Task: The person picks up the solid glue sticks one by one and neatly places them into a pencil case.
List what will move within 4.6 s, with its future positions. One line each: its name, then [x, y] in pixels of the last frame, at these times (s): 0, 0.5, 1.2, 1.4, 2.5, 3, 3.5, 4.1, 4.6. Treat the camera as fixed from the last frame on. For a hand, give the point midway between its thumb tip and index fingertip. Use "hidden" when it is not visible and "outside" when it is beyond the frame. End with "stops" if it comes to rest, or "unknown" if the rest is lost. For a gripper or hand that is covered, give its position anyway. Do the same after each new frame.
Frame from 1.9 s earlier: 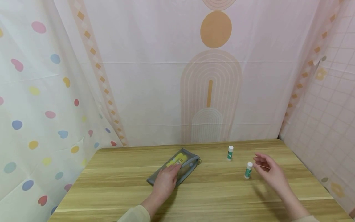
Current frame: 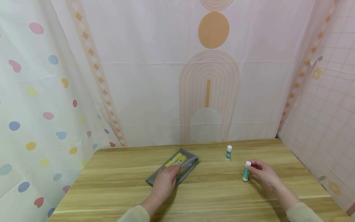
green and white glue stick: [246, 171] [247, 172] [244, 172] [243, 171] [225, 173] [218, 174] [209, 173] [200, 171] [195, 170]
right hand: [238, 164] [238, 164] [235, 164] [234, 164] [217, 164] [209, 165] [200, 164] [193, 162] [190, 162]

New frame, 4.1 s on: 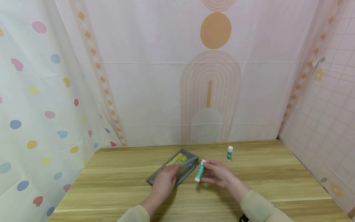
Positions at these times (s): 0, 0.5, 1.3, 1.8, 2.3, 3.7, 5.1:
green and white glue stick: [200, 171] [196, 170] [191, 170] [186, 170] [185, 170] [182, 167] [182, 167]
right hand: [194, 162] [190, 162] [185, 162] [182, 163] [181, 163] [185, 163] [197, 160]

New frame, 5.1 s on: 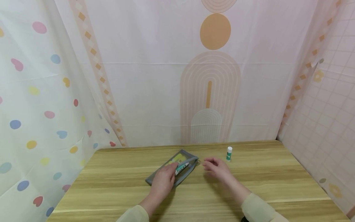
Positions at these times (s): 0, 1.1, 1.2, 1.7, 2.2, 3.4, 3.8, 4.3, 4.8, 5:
right hand: [197, 160] [217, 156] [219, 156] [227, 153] [227, 149] [222, 148] [221, 149] stops

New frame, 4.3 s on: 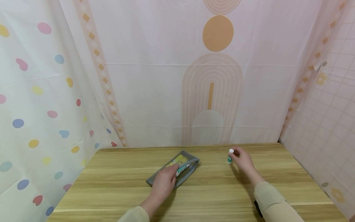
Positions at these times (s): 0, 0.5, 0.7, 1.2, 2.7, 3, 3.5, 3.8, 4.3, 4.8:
green and white glue stick: [230, 156] [231, 159] [231, 159] [230, 160] [208, 166] [203, 167] [197, 168] [194, 169] [190, 172] [190, 172]
right hand: [221, 152] [223, 152] [223, 152] [222, 153] [201, 158] [196, 159] [190, 161] [188, 162] [185, 164] [185, 165]

